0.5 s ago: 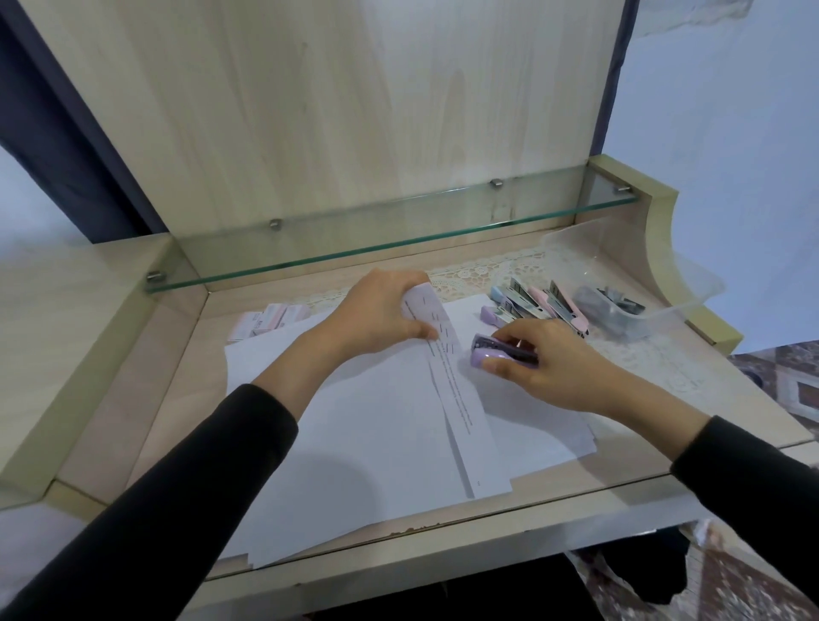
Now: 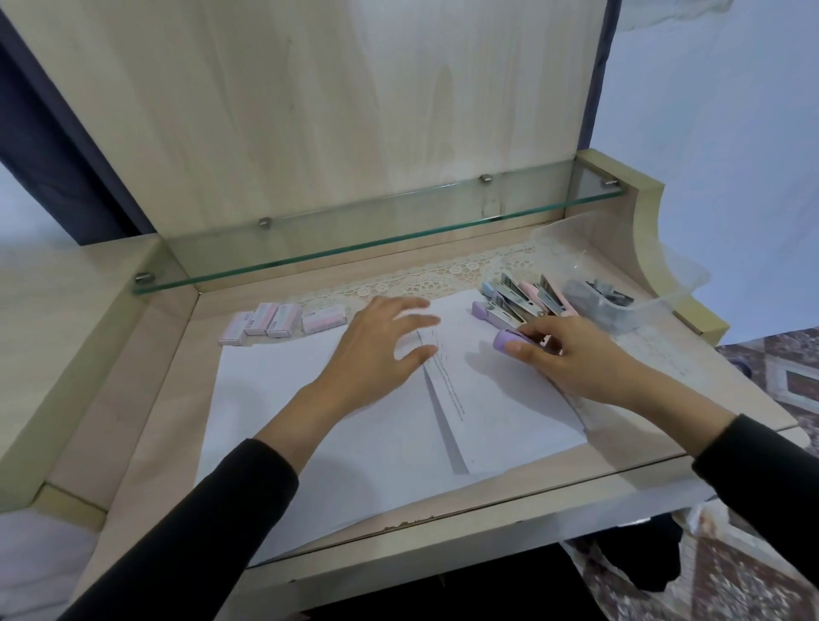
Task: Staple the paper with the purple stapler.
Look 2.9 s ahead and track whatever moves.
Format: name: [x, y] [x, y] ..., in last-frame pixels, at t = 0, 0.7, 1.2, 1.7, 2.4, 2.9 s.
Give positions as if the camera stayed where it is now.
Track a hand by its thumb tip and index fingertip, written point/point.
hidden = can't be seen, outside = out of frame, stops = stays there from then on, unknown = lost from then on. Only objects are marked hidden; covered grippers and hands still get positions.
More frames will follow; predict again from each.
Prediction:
purple stapler: [526, 346] [516, 353] [494, 343] [490, 329] stops
left hand: [436, 343]/[437, 317] [449, 390]/[450, 345] [447, 387]/[431, 361] [443, 388]/[428, 351] [410, 366]/[407, 341] [294, 457]/[303, 401]
right hand: [504, 339]/[521, 348] [519, 360]/[523, 343] [472, 332]/[501, 343] [492, 321]/[492, 318] [442, 394]/[427, 364] [460, 405]/[443, 362]

